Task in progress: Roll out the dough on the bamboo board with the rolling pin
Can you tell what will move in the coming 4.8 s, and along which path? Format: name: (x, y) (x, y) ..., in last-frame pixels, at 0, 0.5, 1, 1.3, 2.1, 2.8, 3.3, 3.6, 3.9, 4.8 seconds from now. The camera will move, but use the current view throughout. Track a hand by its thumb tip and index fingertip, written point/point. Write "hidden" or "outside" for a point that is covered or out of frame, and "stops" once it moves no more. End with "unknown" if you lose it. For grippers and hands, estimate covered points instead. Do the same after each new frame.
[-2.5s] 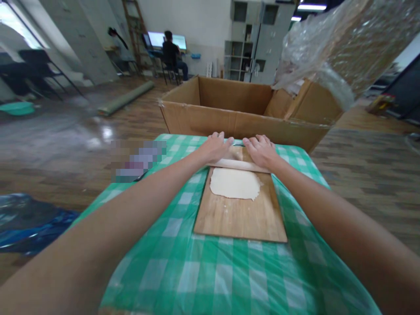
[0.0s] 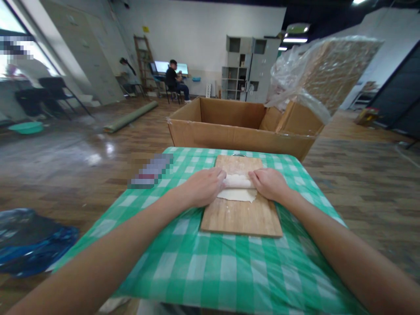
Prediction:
wooden rolling pin: (239, 183) (235, 199) (237, 186) (238, 189) (239, 196) (239, 181) (238, 193) (237, 185) (235, 180) (237, 169)
left hand: (225, 183)/(223, 185) (222, 191)/(217, 192) (222, 176)/(220, 178) (229, 180)/(225, 170) (231, 190)/(224, 175) (231, 169)/(224, 159) (230, 187)/(224, 171) (232, 171)/(226, 167) (233, 166)/(225, 161) (228, 147)/(225, 150)
right hand: (251, 173)/(256, 184) (250, 195)/(253, 200) (248, 177)/(248, 176) (244, 177)/(245, 172) (245, 187)/(245, 179) (247, 167)/(244, 163) (244, 186)/(246, 178) (240, 171)/(246, 166) (235, 167)/(242, 163) (239, 145)/(245, 154)

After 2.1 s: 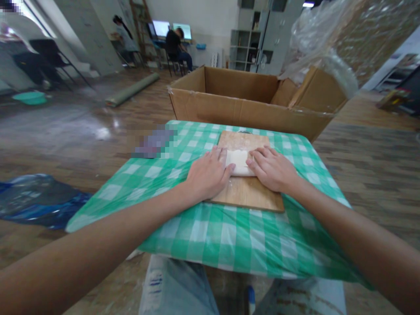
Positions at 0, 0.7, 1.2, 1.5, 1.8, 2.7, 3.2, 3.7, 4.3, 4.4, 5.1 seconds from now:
wooden rolling pin: (241, 171) (241, 158) (240, 169) (240, 161) (238, 157) (240, 146) (239, 152) (236, 167) (236, 173) (236, 171) (238, 158)
left hand: (233, 165)/(226, 151) (234, 144)/(228, 135) (233, 162)/(227, 146) (235, 147)/(229, 143) (237, 142)/(229, 137) (233, 122)/(230, 125) (234, 141)/(234, 140) (236, 166)/(234, 152) (232, 188)/(234, 164) (232, 186)/(233, 161) (240, 148)/(235, 141)
right hand: (248, 163)/(248, 156) (252, 144)/(249, 140) (247, 162)/(249, 155) (244, 146)/(250, 143) (239, 142)/(247, 140) (245, 120)/(250, 131) (244, 141)/(241, 137) (244, 161)/(247, 152) (240, 185)/(248, 160) (241, 182)/(248, 159) (242, 150)/(242, 142)

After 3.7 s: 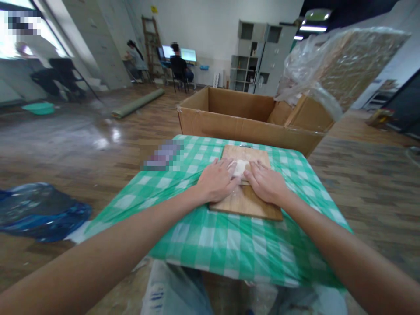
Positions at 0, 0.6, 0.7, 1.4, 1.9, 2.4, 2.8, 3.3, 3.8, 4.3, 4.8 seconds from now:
wooden rolling pin: (239, 179) (240, 186) (239, 184) (241, 168) (242, 162) (245, 160) (241, 163) (238, 180) (238, 186) (234, 188) (233, 185)
left hand: (239, 178)/(238, 165) (236, 198)/(238, 176) (237, 196)/(237, 174) (243, 162)/(238, 154) (240, 150)/(238, 149) (238, 145)/(239, 144) (239, 152)/(234, 148) (239, 181)/(233, 164) (235, 208)/(234, 181) (228, 168)/(222, 162) (234, 177)/(222, 170)
right hand: (246, 173)/(249, 165) (244, 195)/(250, 173) (244, 193)/(250, 172) (245, 163)/(244, 156) (247, 150)/(245, 149) (248, 148)/(245, 146) (247, 154)/(243, 152) (243, 176)/(246, 165) (242, 203)/(246, 177) (251, 201)/(249, 184) (250, 199)/(247, 183)

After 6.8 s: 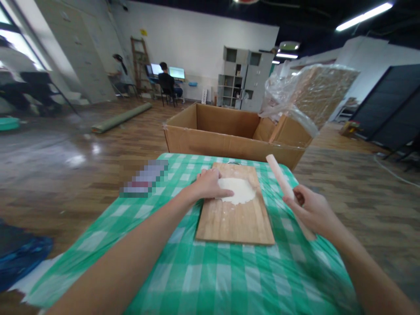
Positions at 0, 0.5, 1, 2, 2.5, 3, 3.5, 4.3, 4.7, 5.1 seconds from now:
wooden rolling pin: (289, 194) (277, 210) (272, 220) stops
sheet of white dough: (236, 190) (241, 197) (234, 196) (236, 208) stops
left hand: (234, 195)/(222, 183) (237, 194)/(237, 184) (230, 176)/(227, 182) (234, 177)/(234, 187) (236, 180)/(232, 190) (239, 183)/(236, 191) (236, 182)/(235, 190) (238, 183)/(235, 192) stops
right hand: (285, 199)/(292, 202) (270, 190)/(280, 199) (234, 181)/(239, 192) (230, 184)/(233, 196) (235, 178)/(236, 191) (240, 176)/(239, 184) (236, 181)/(236, 182) (238, 179)/(238, 183) (236, 181)/(238, 186) (234, 185)/(239, 190)

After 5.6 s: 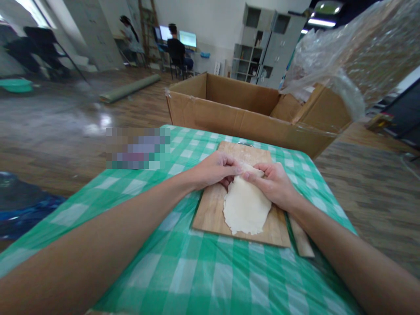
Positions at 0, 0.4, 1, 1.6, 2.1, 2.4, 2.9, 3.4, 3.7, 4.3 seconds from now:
sheet of white dough: (247, 200) (246, 198) (244, 199) (243, 202) (245, 203) (243, 202) (245, 200) (240, 201) (240, 202) (236, 200)
right hand: (241, 175)/(246, 180) (244, 174)/(243, 177) (243, 170)/(245, 175) (245, 167)/(246, 175) (242, 176)/(250, 185) (242, 177)/(246, 186) (245, 173)/(245, 180) (248, 168)/(252, 184) (247, 171)/(249, 183) (245, 174)/(249, 186)

